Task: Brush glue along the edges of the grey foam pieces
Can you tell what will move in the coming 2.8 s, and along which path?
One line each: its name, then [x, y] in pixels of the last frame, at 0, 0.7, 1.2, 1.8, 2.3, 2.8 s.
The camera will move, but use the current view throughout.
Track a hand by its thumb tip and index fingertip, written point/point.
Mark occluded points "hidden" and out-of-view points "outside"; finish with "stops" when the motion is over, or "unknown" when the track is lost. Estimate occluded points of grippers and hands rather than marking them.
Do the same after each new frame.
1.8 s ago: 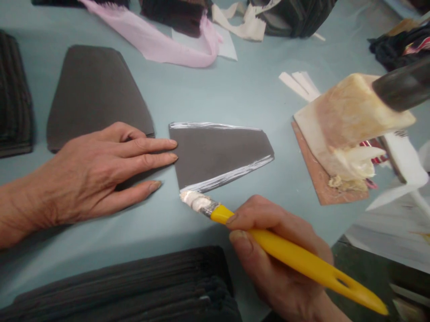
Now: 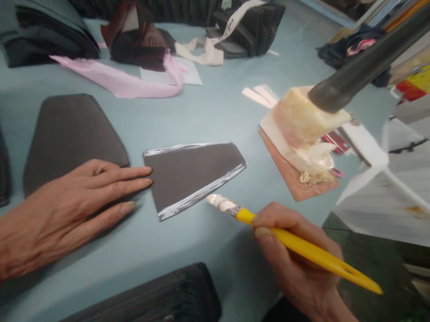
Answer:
yellow-handled glue brush: [289, 240] [299, 230] [302, 233] [292, 232] [306, 235] [419, 270]
grey tapered foam piece: [191, 175] [191, 175] [191, 175] [191, 175] [199, 173] [198, 152]
right hand: [253, 223]/[253, 233] [279, 224]/[283, 229] [281, 225]/[287, 230] [276, 225]/[279, 230] [286, 223]/[284, 228] [384, 261]/[394, 254]

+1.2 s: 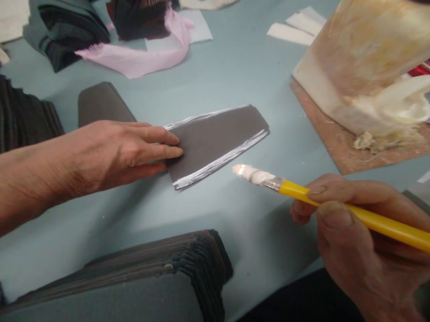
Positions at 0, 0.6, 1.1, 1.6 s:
yellow-handled glue brush: [333, 207] [316, 206] [336, 210] hidden
grey tapered foam piece: [214, 142] [214, 142] [210, 146] [205, 121]
left hand: [161, 161]/[181, 157] [162, 166]/[182, 158] [173, 168]/[177, 158] [164, 140]/[169, 128]
right hand: [302, 198]/[308, 204] [294, 198]/[297, 203] [307, 195]/[303, 201] unknown

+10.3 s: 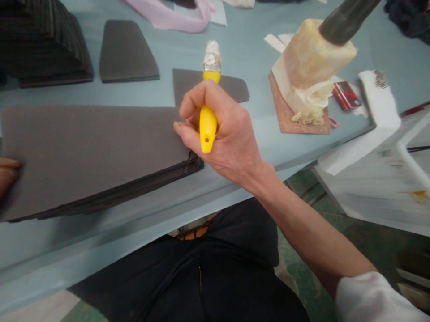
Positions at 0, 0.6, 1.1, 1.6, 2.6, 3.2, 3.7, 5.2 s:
yellow-handled glue brush: [210, 97] [209, 93] [180, 101] [174, 115] [97, 94] [102, 126] [98, 123] hidden
right hand: [176, 129]/[186, 122] [181, 135]/[183, 130] [176, 138]/[163, 149] [172, 143]/[163, 154] [99, 145]/[83, 157] [98, 162]/[96, 165] [94, 165]/[100, 164] unknown

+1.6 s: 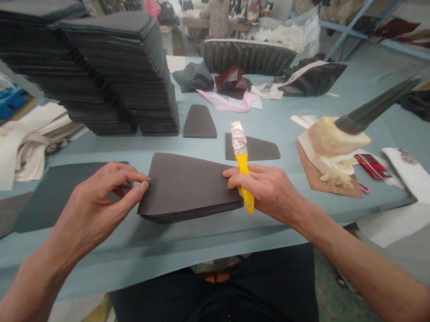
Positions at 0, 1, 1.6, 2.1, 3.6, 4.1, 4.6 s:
yellow-handled glue brush: [243, 167] [221, 157] [209, 169] [209, 168] outside [83, 192] [226, 136]
dark teal fabric piece: [60, 192] [60, 192] [60, 192] [79, 189] hidden hidden [122, 201]
left hand: [144, 185]/[147, 184] [198, 191]/[198, 174] [131, 198]/[122, 180] [101, 202]/[102, 202] unknown
right hand: [238, 183]/[231, 189] [206, 179]/[201, 185] [197, 187]/[193, 188] [195, 189]/[195, 189] unknown

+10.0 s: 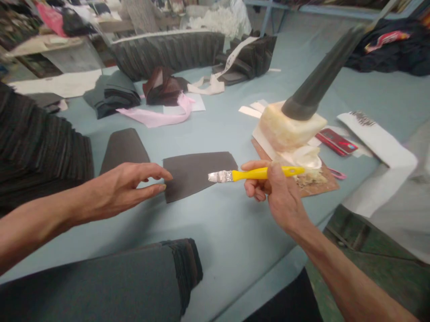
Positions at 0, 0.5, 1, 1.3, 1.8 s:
yellow-handled glue brush: [257, 174] [220, 174] [188, 182] [186, 182] [192, 174]
left hand: [164, 185]/[167, 181] [169, 190]/[178, 187] stops
right hand: [269, 158]/[238, 171] [210, 166]/[210, 178] [169, 182]/[182, 189] [165, 185]/[180, 191] [171, 179]/[190, 185]

